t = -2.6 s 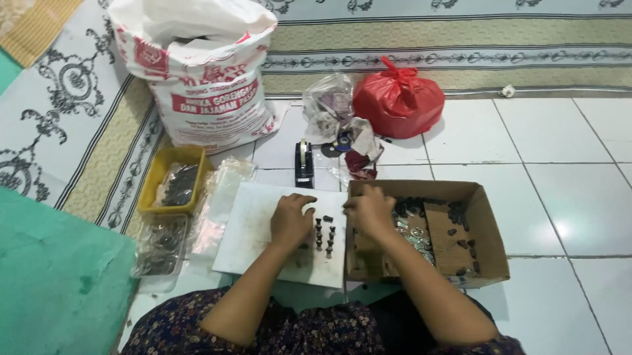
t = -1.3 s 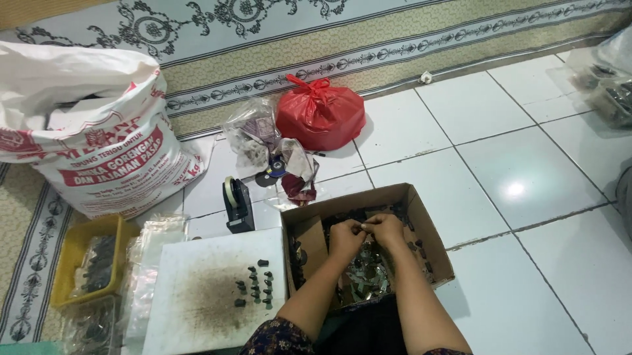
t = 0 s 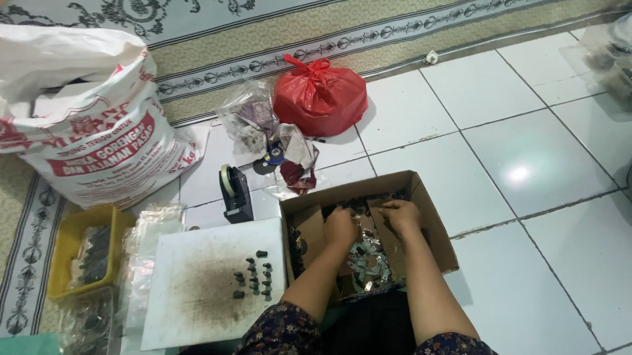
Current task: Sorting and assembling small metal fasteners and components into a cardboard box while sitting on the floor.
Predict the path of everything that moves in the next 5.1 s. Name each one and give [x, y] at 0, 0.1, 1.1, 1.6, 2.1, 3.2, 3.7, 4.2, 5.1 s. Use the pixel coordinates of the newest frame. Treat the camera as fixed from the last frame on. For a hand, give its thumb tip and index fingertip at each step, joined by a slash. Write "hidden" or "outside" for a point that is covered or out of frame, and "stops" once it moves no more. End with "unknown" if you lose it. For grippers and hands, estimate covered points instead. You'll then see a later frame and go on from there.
small black fastener: hidden hidden [356, 220] [345, 231] [333, 245] [336, 251] [262, 264] [244, 273] [246, 271]
left hand: [353, 222]/[353, 217] [354, 220]/[354, 213] [357, 228]/[352, 222] [337, 254]/[332, 247] [329, 257]/[325, 249] [332, 257]/[328, 249] [257, 275]/[255, 266] [238, 285]/[234, 272] [237, 253]/[229, 235]
right hand: [381, 212]/[384, 208] [380, 212]/[382, 207] [360, 218]/[359, 217] [375, 215]/[375, 212] [340, 250]/[339, 237] [338, 257]/[338, 247] [267, 270]/[270, 257] [247, 283]/[249, 279] [311, 213]/[324, 202]

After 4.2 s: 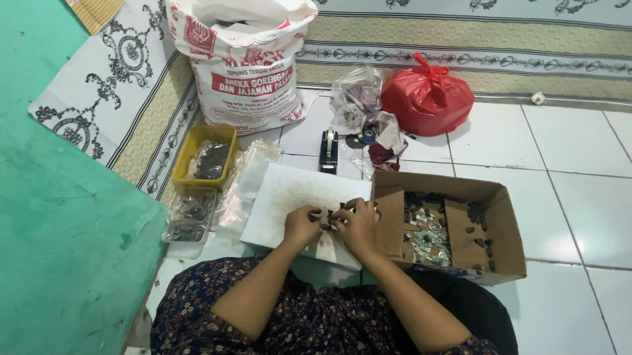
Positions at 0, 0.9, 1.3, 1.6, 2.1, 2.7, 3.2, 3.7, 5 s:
left hand: [319, 224]/[317, 213] [346, 190]/[343, 174] [433, 207]/[436, 198] [460, 222]/[459, 218] [459, 222]/[460, 217] [437, 232]/[439, 227] [434, 210]/[426, 207] [435, 220]/[430, 214] [409, 231]/[402, 224]
right hand: [334, 222]/[335, 220] [418, 178]/[429, 175] [495, 205]/[492, 209] [481, 217]/[483, 217] [479, 220]/[481, 217] [478, 223]/[473, 226] [441, 211]/[440, 208] [432, 211]/[432, 209] [434, 210]/[440, 197]

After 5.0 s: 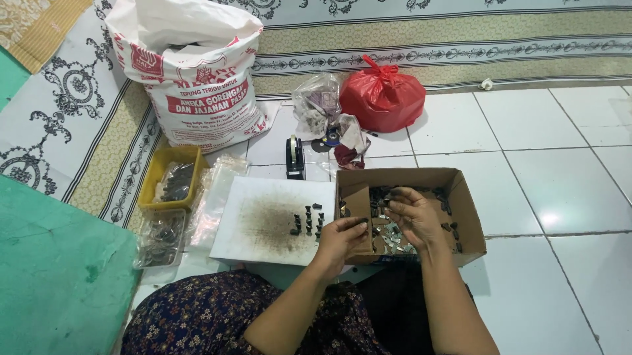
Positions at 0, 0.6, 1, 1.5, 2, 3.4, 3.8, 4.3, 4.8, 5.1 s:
small black fastener: hidden [351, 218] [346, 222] [343, 222] [344, 224] [339, 221] [321, 211] [302, 197] [301, 201] [299, 208]
left hand: [367, 227]/[363, 220] [351, 224]/[348, 219] [347, 229]/[345, 223] [345, 229]/[341, 222] [345, 230]/[340, 223] [335, 228]/[333, 219] [316, 219]/[316, 212] [295, 199]/[292, 190] [293, 197]/[294, 187] [294, 187]/[293, 175]
right hand: [391, 203]/[395, 190] [360, 219]/[359, 193] [353, 226]/[339, 195] [351, 226]/[353, 195] [351, 226]/[353, 197] [342, 225]/[338, 208] [323, 215]/[324, 203] [307, 198]/[306, 186] [313, 198]/[304, 191] [347, 184]/[343, 172]

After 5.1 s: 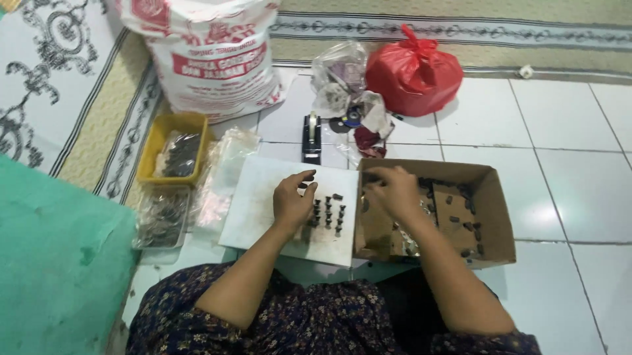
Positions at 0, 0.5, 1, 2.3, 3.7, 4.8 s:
small black fastener: hidden hidden hidden [370, 221] [355, 211] [358, 217]
left hand: [314, 186]/[315, 173] [420, 207]/[422, 201] [428, 212]/[431, 202] [371, 224]/[368, 223] [342, 208]/[343, 210] [354, 217]/[352, 215]
right hand: [373, 188]/[370, 173] [458, 209]/[466, 206] [444, 201]/[449, 197] [372, 217]/[371, 220] [362, 220]/[363, 210] [363, 219]/[363, 213]

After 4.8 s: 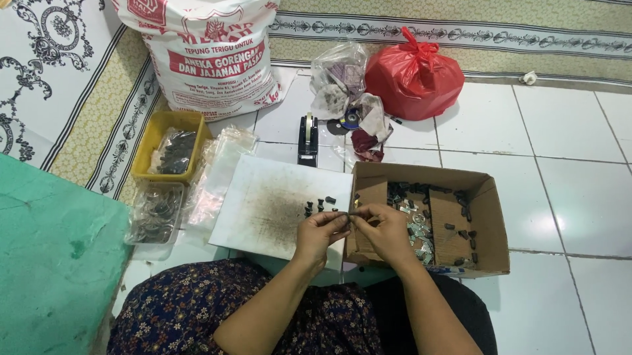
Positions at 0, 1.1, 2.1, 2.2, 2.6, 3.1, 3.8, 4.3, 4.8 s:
small black fastener: [350, 217] [339, 212] [307, 185] [310, 184] [315, 186] [317, 187] [318, 194] stops
left hand: [346, 217]/[344, 215] [338, 207]/[342, 201] [301, 189]/[300, 183] [304, 185]/[305, 177] [305, 183]/[306, 169] [306, 187]/[308, 172] [380, 177]/[377, 163] [423, 203]/[424, 198] [435, 187]/[433, 189]
right hand: [355, 220]/[355, 214] [411, 198]/[366, 211] [311, 188]/[311, 183] [318, 185]/[316, 181] [324, 189]/[324, 187] [330, 188]/[328, 186] [445, 190]/[450, 189] [454, 202]/[457, 196] [449, 200]/[451, 197]

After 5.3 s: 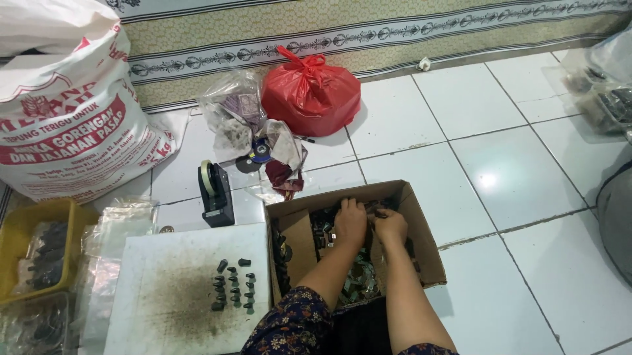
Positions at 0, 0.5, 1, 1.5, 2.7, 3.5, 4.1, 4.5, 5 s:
small black fastener: hidden [361, 214] [318, 248] hidden [281, 280] [287, 282] [285, 280] [289, 281] [285, 283]
left hand: [359, 207]/[359, 209] [354, 218]/[359, 217] [325, 261]/[313, 246] [307, 297]/[296, 280] [281, 285]/[279, 274] [284, 288]/[283, 280] [284, 288]/[281, 277] [287, 290]/[283, 277] [284, 291]/[279, 281]
right hand: [377, 219]/[379, 214] [361, 221]/[366, 215] [323, 250]/[327, 251] [347, 239]/[349, 239] [286, 293]/[278, 279] [297, 292]/[293, 279] [295, 287]/[293, 275] [293, 283]/[293, 278] [286, 290]/[288, 283]

